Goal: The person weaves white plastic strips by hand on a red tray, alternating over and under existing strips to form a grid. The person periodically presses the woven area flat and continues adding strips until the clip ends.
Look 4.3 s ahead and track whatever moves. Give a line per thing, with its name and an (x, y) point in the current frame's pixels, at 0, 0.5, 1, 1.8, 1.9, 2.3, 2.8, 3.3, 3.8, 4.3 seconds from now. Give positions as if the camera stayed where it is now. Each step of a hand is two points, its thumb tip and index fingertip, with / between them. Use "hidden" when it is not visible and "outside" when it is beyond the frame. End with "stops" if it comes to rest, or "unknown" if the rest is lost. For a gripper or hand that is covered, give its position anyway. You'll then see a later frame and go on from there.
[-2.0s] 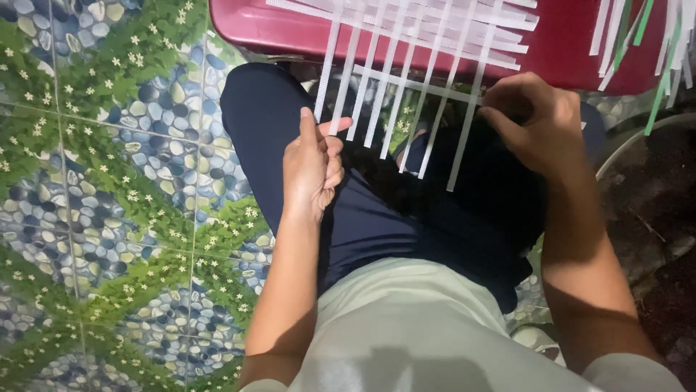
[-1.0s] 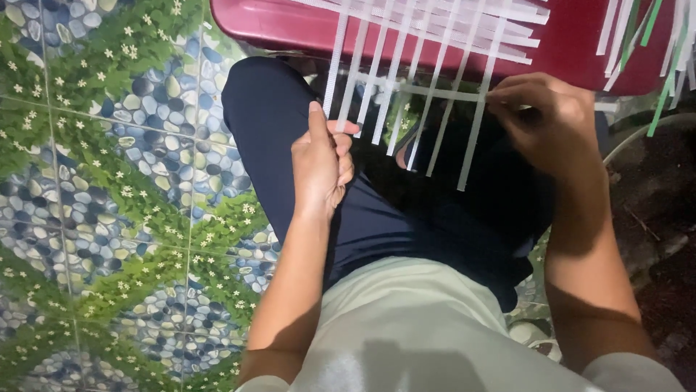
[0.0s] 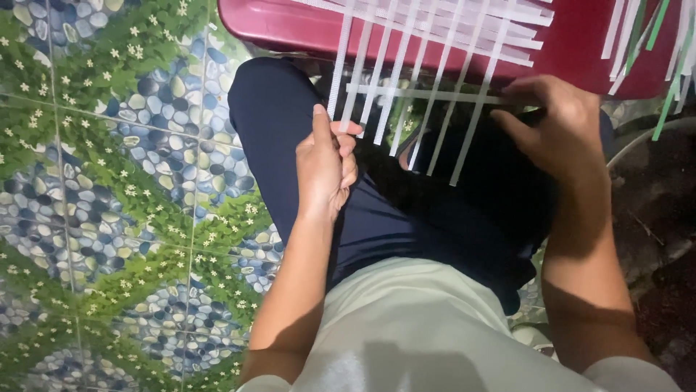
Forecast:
white plastic strip: (476, 99) (462, 73) (458, 12) outside outside outside outside outside outside outside
woven white strip mat: (435, 13) (435, 13) (435, 13) (435, 13) (435, 13) (435, 13) (435, 13) outside outside outside
left hand: (318, 106)/(358, 130) (305, 114)/(327, 143) (399, 44)/outside (400, 40)/outside (401, 39)/outside (399, 40)/outside (384, 11)/outside (417, 15)/outside stops
right hand: (493, 113)/(509, 93) (487, 79)/(509, 74) (494, 21)/(498, 20) (491, 13)/(495, 3) (502, 16)/(504, 8) outside outside (439, 2)/outside unknown

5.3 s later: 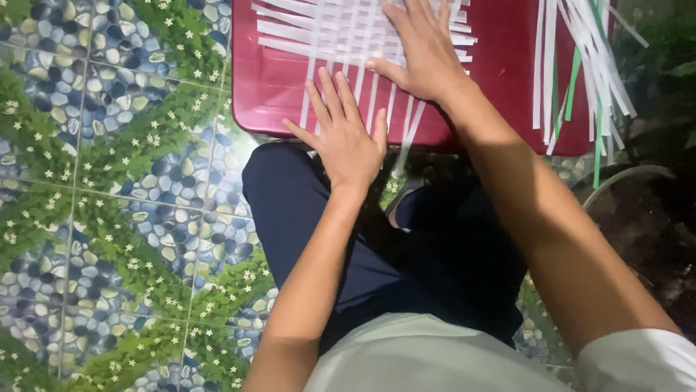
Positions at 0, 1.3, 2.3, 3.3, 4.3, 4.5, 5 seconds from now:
white plastic strip: (360, 61) (361, 60) (327, 57) stops
white plastic strip: (420, 111) (420, 111) (465, 91) (450, 67) (440, 62) (439, 62) (434, 69)
woven white strip mat: (361, 27) (368, 17) (385, 27) (370, 21) stops
left hand: (383, 107)/(338, 72) (381, 109)/(337, 73) (402, 5)/outside (416, 35)/outside (418, 29)/outside stops
right hand: (368, 64)/(384, 8) (366, 61)/outside (425, 105)/(468, 9) (432, 99)/outside (433, 92)/outside (440, 78)/outside (435, 74)/(439, 0)

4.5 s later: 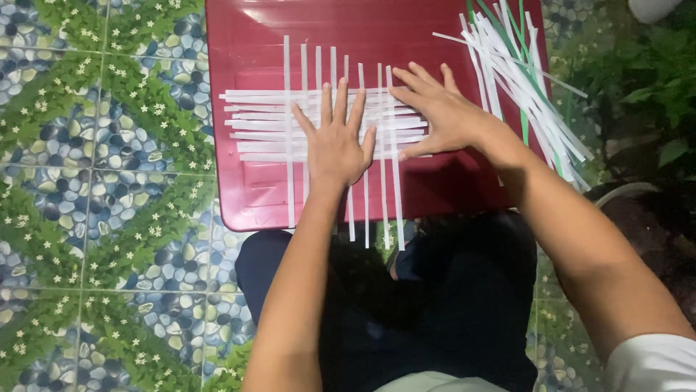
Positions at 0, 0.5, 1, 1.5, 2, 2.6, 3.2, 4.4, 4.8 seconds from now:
white plastic strip: (300, 157) (300, 157) (300, 157) (300, 157) (300, 157) (300, 157) (300, 157) (316, 186) (401, 213)
white plastic strip: (395, 158) (394, 160) (391, 158) (396, 158) (396, 158) (396, 158) (402, 159) (598, 281) (661, 241)
woven white strip mat: (328, 124) (328, 124) (328, 124) (328, 124) (328, 124) (328, 124) (328, 124) (342, 152) (353, 188)
left hand: (375, 127)/(364, 88) (375, 127)/(364, 88) (375, 127)/(364, 87) (374, 129)/(364, 88) (374, 129)/(365, 90) (375, 129)/(366, 91) (378, 128)/(367, 89) (390, 152)/(377, 115) (394, 195)/(381, 168)
right hand: (401, 165)/(388, 87) (396, 161)/(388, 101) (395, 160)/(387, 101) (410, 148)/(411, 125) (405, 151)/(409, 129) (409, 192)/(419, 186) (409, 236)/(409, 239) outside (656, 268)/(636, 257)

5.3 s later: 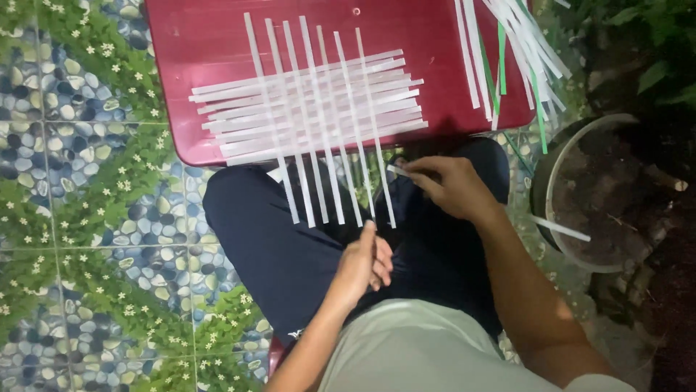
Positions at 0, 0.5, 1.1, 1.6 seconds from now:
white plastic strip: (495, 207) (453, 190) (457, 185) (447, 180)
left hand: (368, 221)/(390, 254) (368, 203)/(360, 207) (368, 202)/(353, 210) (365, 203)/(341, 226)
right hand: (414, 177)/(406, 167) (392, 172)/(385, 163) (389, 166)/(382, 159) (384, 168)/(380, 163)

